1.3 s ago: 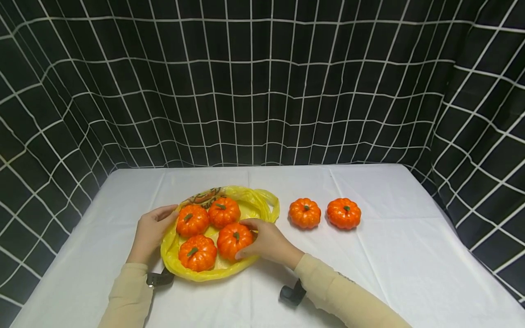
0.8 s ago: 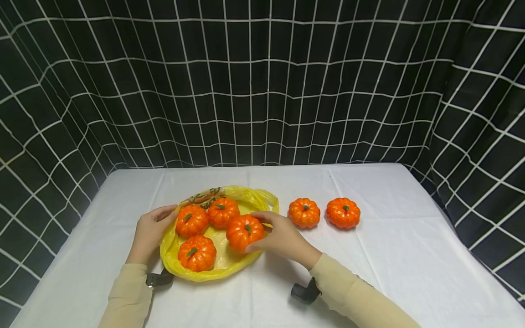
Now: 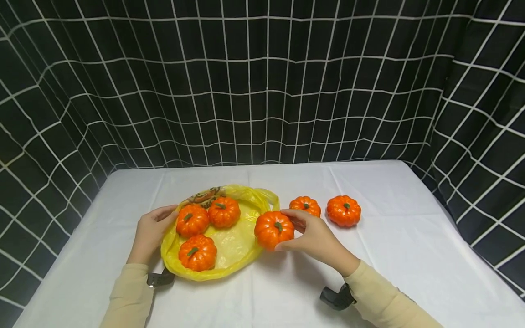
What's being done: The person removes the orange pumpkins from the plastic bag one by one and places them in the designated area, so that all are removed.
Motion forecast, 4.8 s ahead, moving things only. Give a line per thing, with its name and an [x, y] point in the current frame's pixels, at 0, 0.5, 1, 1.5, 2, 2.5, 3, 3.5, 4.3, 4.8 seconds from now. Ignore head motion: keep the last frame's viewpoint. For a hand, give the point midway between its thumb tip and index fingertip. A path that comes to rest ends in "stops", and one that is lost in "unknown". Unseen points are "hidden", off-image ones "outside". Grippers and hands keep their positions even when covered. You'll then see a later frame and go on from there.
small orange pumpkin: [274, 231] [289, 228] [307, 229] [330, 228] [351, 222] [370, 219] [382, 215] stops
right hand: [287, 222] [301, 219] [318, 221] [339, 219] [357, 214] [374, 210] [387, 207] [391, 203] stops

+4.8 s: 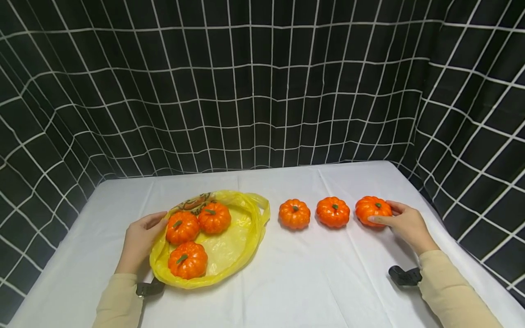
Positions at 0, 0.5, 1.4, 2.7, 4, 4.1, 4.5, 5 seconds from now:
right hand: [379, 204] [379, 204] [365, 195] [271, 204] [234, 211] stops

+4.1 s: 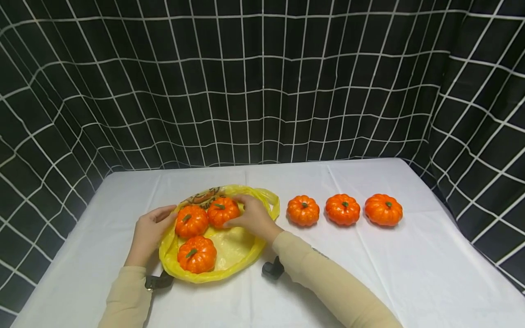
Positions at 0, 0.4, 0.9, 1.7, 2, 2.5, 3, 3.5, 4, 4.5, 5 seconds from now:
small orange pumpkin: [223, 212] [223, 212] [223, 212] [231, 219] [236, 223] [245, 227] [269, 229] [289, 234] [309, 240] [316, 247] [317, 251]
right hand: [241, 206] [240, 206] [242, 205] [251, 211] [256, 215] [265, 219] [286, 221] [305, 227] [323, 231] [329, 239] [329, 242]

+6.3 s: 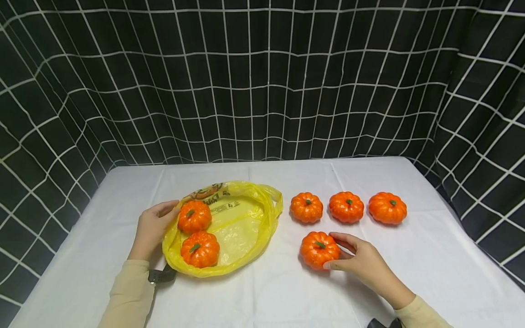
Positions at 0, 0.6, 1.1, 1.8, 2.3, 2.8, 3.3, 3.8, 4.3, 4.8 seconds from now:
small orange pumpkin: [200, 250] [200, 250] [200, 250] [200, 250] [200, 250] [200, 250] [200, 250] [200, 249] [209, 240] [228, 233]
right hand: [331, 240] [329, 230] [291, 227] [251, 230] [234, 231] [225, 233] [219, 234] [217, 237] [226, 228] [244, 222]

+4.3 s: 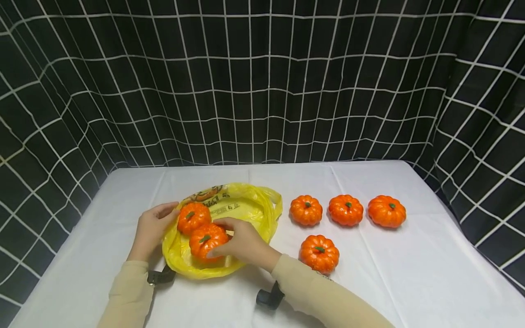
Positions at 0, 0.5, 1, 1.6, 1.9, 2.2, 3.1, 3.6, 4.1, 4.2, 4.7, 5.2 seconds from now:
small orange pumpkin: [208, 242] [227, 235] [259, 235] [298, 233] [314, 234] [327, 238] [363, 245] [366, 247] [366, 250] stops
right hand: [226, 230] [244, 224] [274, 224] [311, 222] [326, 223] [339, 224] [371, 233] [373, 235] stops

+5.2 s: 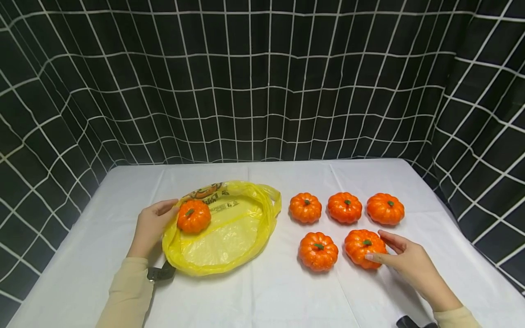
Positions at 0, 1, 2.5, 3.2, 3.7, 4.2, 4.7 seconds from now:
small orange pumpkin: [194, 217] [194, 217] [194, 217] [193, 216] [198, 216] [209, 221] [225, 222]
right hand: [374, 234] [284, 209] [217, 206] [214, 207] [216, 208] [229, 212] [245, 213]

